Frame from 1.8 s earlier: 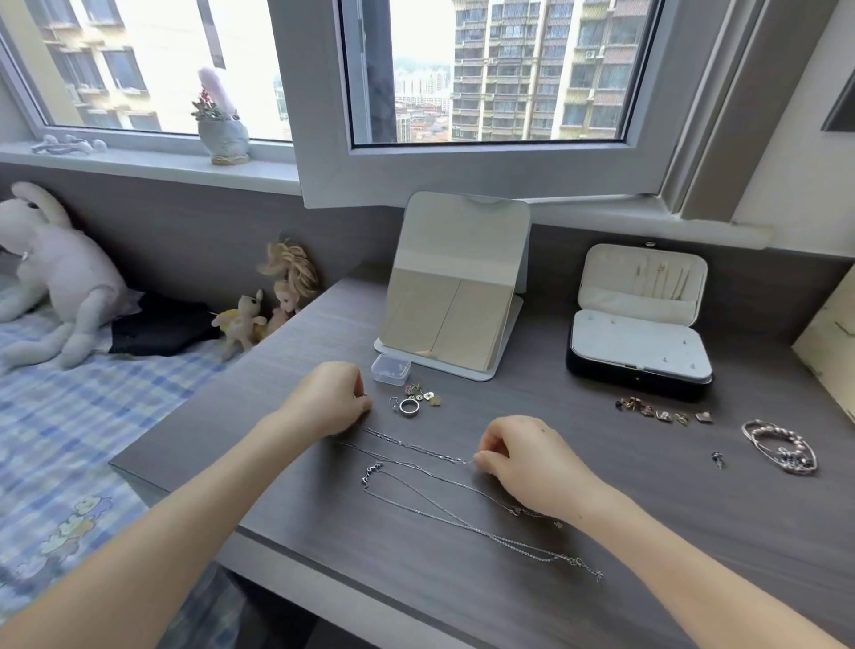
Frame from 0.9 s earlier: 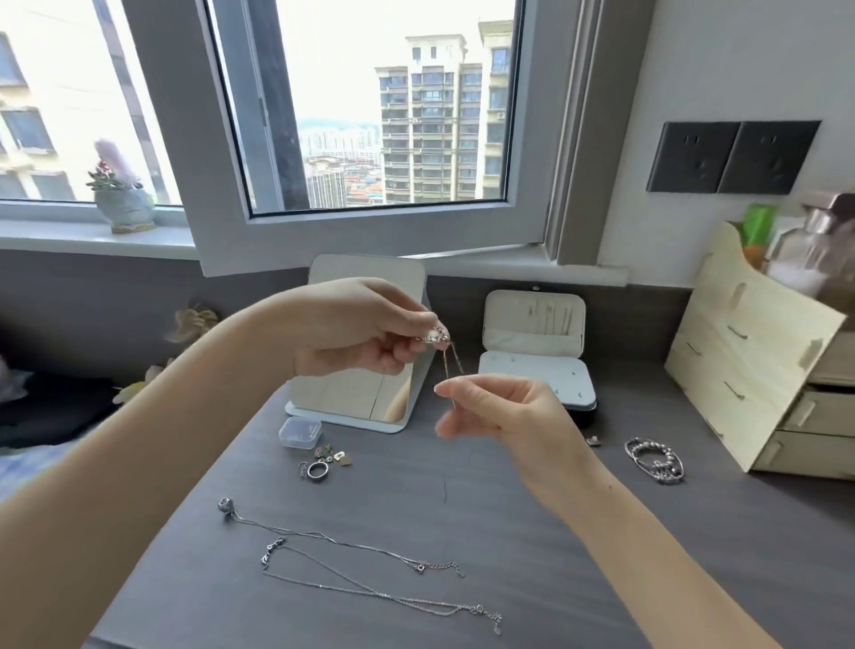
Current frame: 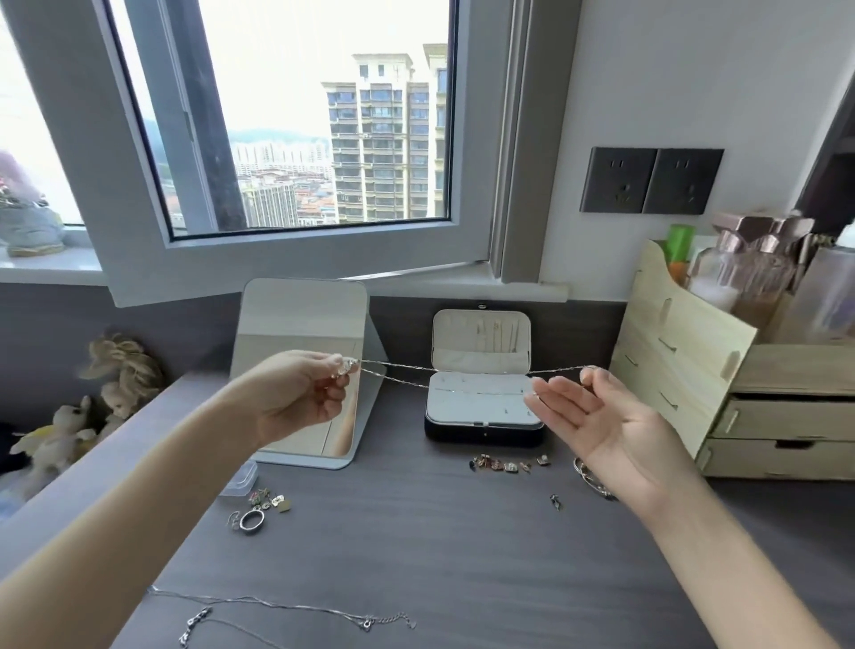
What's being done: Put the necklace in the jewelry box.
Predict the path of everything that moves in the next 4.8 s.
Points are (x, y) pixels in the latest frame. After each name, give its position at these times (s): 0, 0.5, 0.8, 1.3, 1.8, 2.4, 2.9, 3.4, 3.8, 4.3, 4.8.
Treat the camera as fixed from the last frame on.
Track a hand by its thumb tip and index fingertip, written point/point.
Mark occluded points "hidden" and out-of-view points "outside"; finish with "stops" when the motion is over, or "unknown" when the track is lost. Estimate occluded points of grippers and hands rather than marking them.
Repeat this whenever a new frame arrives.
silver twisted-link necklace: (461, 381) (476, 344) (496, 296) (480, 272) (474, 283) (473, 291) (459, 298) (458, 329) hidden hidden hidden
left hand: (344, 362)/(356, 371) (388, 361)/(395, 376) (423, 346)/(426, 361) (456, 337)/(467, 330) (462, 364)/(459, 360) (458, 365)/(454, 364) (456, 349)/(451, 359) (457, 356)/(454, 362) (457, 355)/(453, 363) (456, 360)/(454, 364) (452, 360)/(454, 364)
right hand: (585, 364)/(582, 378) (518, 304)/(517, 313) (504, 227)/(481, 191) (470, 204)/(449, 180) (481, 198)/(459, 174) (477, 213)/(455, 195) (476, 246)/(448, 233) (474, 302)/(454, 304) (472, 341)/(465, 327) (466, 302)/(482, 313) (476, 315)/(485, 318)

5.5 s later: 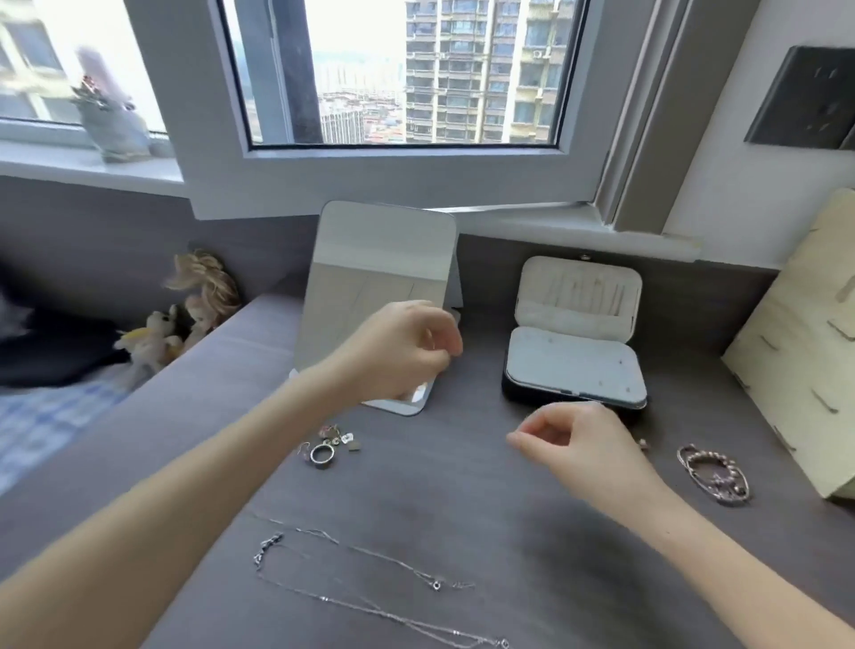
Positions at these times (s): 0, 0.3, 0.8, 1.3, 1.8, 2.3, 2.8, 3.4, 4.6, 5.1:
thin silver necklace with round pendant: (354, 549) (354, 549) (354, 549) (331, 556) (464, 521) (526, 490) (581, 377) (523, 374) (583, 332) (571, 323)
left hand: (441, 352)/(457, 358) (278, 484)/(267, 502) (203, 459)/(191, 475) (248, 446)/(240, 456) (475, 344)/(479, 346) (544, 331)/(547, 338) (552, 237)/(558, 234) (447, 286)/(447, 280) (619, 252)/(619, 254) (483, 251)/(486, 243)
right hand: (506, 434)/(513, 451) (437, 547)/(454, 558) (444, 545)/(450, 564) (444, 538)/(447, 563) (466, 377)/(442, 364) (558, 376)/(542, 392) (584, 445)/(609, 507) (781, 388)/(801, 430) (564, 357)/(563, 383) (698, 394)/(693, 420)

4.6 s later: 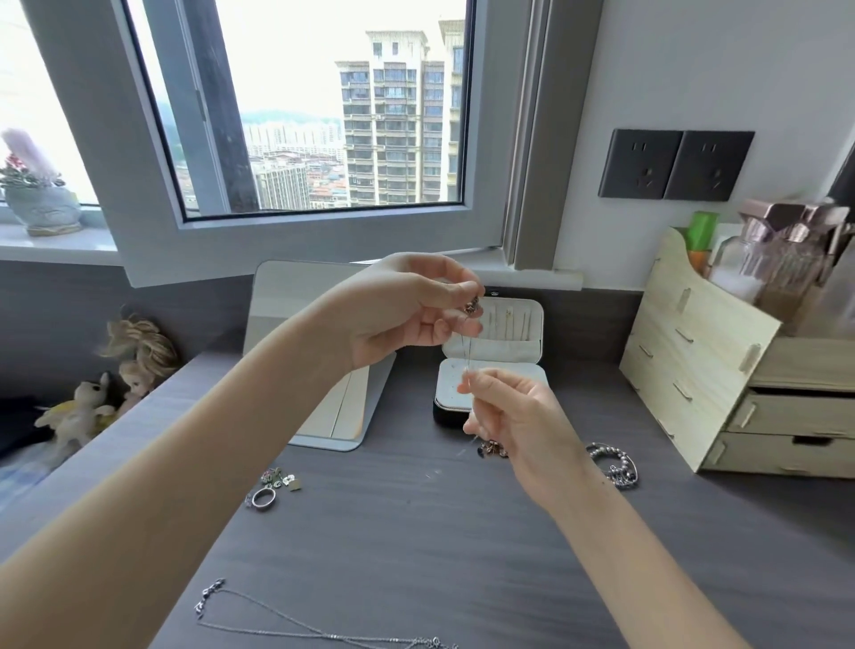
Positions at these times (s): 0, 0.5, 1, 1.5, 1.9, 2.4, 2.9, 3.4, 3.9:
thin silver necklace with round pendant: (469, 353) (468, 348) (474, 297) (471, 280) (462, 285) (444, 288) (460, 287) stops
left hand: (480, 290)/(480, 291) (395, 296)/(394, 289) (446, 349)/(452, 345) (442, 349)/(450, 338) (447, 343)/(453, 334) (441, 348)/(451, 346) (443, 351)/(453, 337) (444, 352)/(454, 340) (462, 328)/(452, 341)
right hand: (459, 375)/(460, 396) (563, 393)/(565, 414) (492, 216)/(489, 231) (457, 196)/(456, 205) (448, 188)/(445, 197) (450, 217)/(448, 224) (453, 204)/(451, 210) (458, 190)/(455, 198) (457, 208)/(454, 216)

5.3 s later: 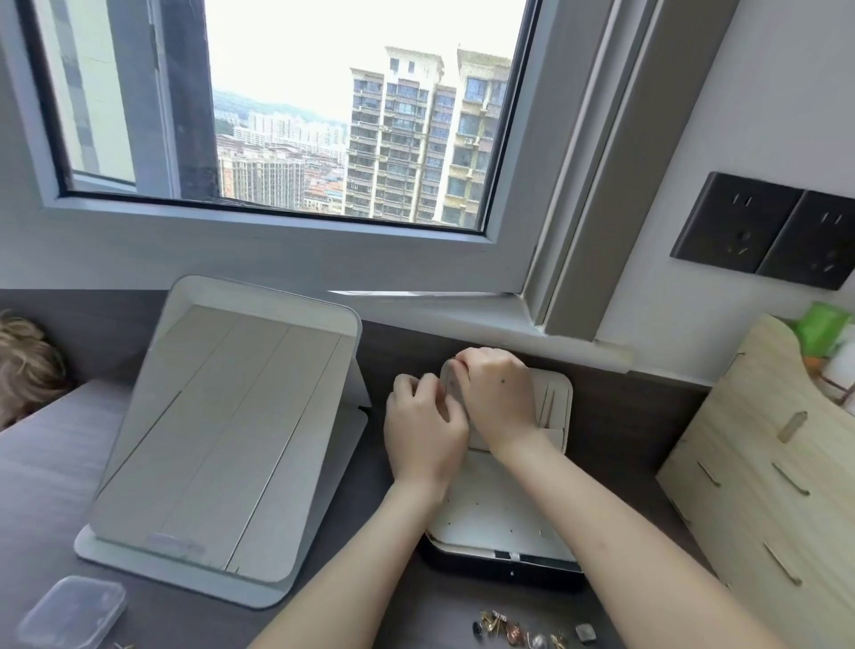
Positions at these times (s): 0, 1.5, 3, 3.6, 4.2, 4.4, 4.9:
left hand: (444, 395)/(440, 403) (442, 410)/(439, 368) (436, 418)/(447, 371) (444, 405)/(434, 370) (384, 458)/(422, 438) (141, 620)/(186, 637) outside
right hand: (457, 380)/(462, 390) (489, 409)/(457, 395) (475, 444)/(472, 458) (469, 460)/(449, 447) outside outside outside

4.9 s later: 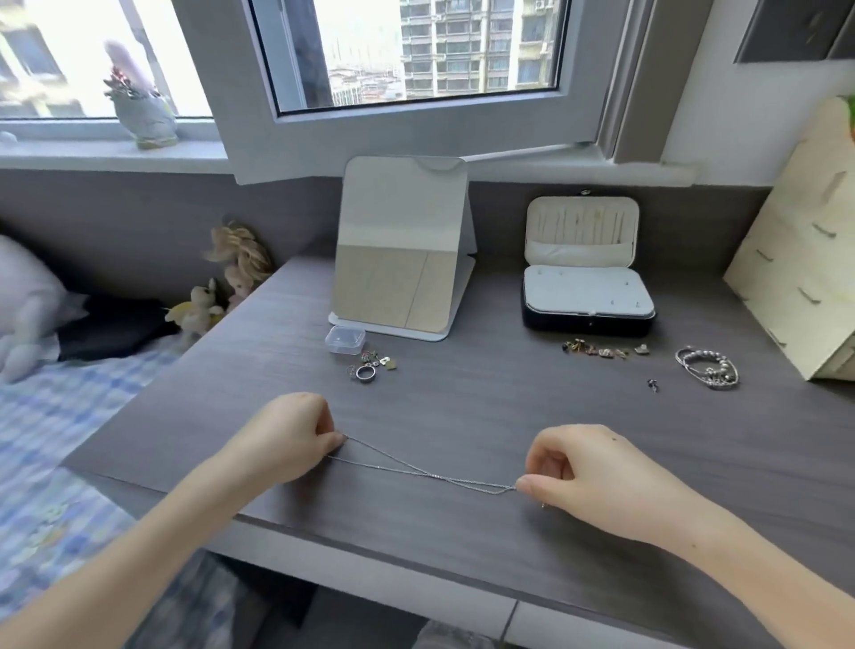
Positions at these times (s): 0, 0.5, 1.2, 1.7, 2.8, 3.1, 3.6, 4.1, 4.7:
silver necklace with beaded charm: (427, 475) (491, 439) (599, 251) (613, 155) (581, 167) (579, 170) (576, 209) (573, 215) (571, 215)
left hand: (344, 426)/(324, 433) (486, 351)/(464, 360) (476, 227)/(485, 231) (554, 259)/(564, 259) (570, 261)/(566, 258) stops
right hand: (511, 476)/(531, 480) (466, 382)/(450, 376) (745, 309)/(700, 321) (659, 32)/(644, 61) (593, 72)/(588, 101) (583, 108)/(584, 135) (575, 191)/(577, 203) (581, 201)/(588, 221) (578, 190)/(584, 204)

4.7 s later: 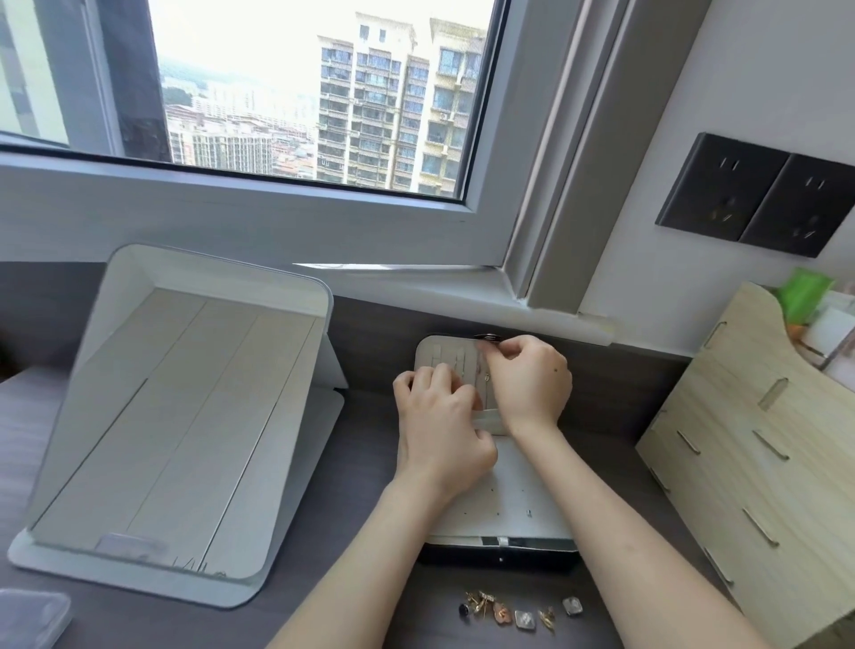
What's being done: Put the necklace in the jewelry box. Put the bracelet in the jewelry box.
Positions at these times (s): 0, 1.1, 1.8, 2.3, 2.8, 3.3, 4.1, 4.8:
bunch of silver beaded bracelets: (649, 630) (649, 630) (649, 630) (649, 630) (643, 621) (649, 637) (655, 606) (669, 612)
left hand: (472, 434)/(468, 420) (469, 432)/(470, 419) (350, 462)/(382, 449) outside (397, 591)/(395, 597) (453, 530)/(448, 519) (408, 456)/(413, 461) (714, 614)/(671, 631)
right hand: (486, 332)/(492, 348) (522, 370)/(508, 357) (425, 503)/(416, 512) outside outside outside (713, 594)/(711, 614) (735, 595)/(724, 605)

